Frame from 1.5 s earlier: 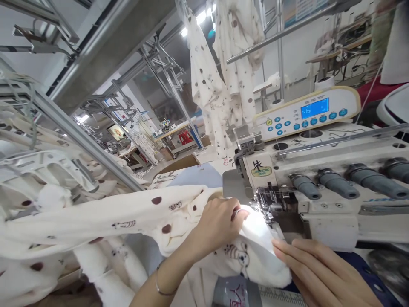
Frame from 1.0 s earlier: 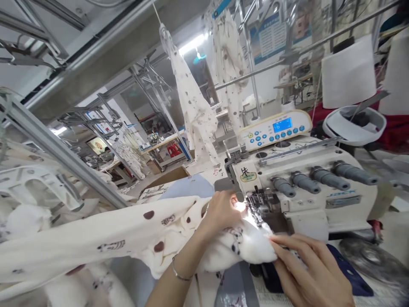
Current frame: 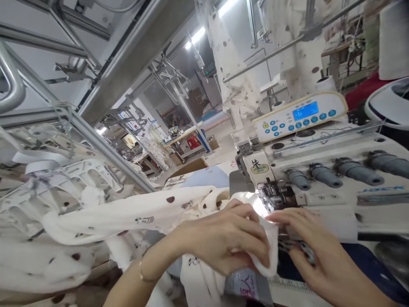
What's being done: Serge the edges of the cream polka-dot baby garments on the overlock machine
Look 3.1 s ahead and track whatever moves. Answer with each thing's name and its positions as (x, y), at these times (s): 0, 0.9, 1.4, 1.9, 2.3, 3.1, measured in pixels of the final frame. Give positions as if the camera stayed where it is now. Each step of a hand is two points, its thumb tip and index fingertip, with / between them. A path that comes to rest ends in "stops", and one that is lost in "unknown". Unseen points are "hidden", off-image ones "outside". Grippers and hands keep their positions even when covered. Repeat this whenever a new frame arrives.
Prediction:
cream polka-dot baby garment: (185, 217) (181, 220) (193, 215) (193, 215) (192, 238) (183, 220)
left hand: (245, 258)/(261, 272) (276, 285)/(260, 270) (245, 252)/(260, 238) (246, 223)/(254, 225) (236, 221)/(233, 225) (240, 267)/(242, 269)
right hand: (293, 240)/(271, 219) (282, 271)/(268, 256) unknown

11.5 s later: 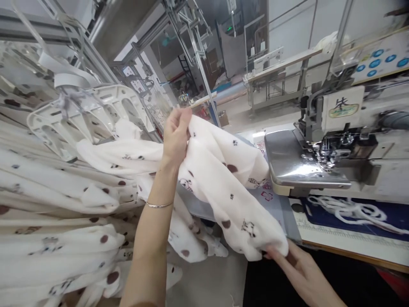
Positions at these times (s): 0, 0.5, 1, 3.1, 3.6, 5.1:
cream polka-dot baby garment: (214, 179) (232, 185) (233, 209) (250, 168) (275, 186) (262, 180)
left hand: (191, 109)/(190, 122) (336, 192)/(335, 218) (288, 197)/(274, 201) (392, 201)/(373, 206) (319, 155)/(311, 163) (303, 148)/(291, 152)
right hand: (270, 245)/(263, 240) (339, 225)/(320, 213) (389, 268)/(344, 240) outside/(375, 227) (377, 183)/(358, 173) (355, 187)/(336, 176)

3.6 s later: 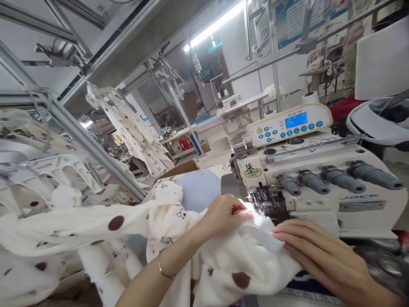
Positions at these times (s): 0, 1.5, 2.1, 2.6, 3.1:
cream polka-dot baby garment: (214, 254) (207, 243) (184, 263) (184, 233) (180, 232)
left hand: (250, 213)/(246, 219) (243, 199)/(235, 204) (217, 238)/(224, 242) outside (263, 272)/(276, 294)
right hand: (291, 246)/(275, 236) (278, 251)/(262, 239) (277, 246)/(261, 229) (273, 277)/(259, 253) (283, 278)/(260, 265)

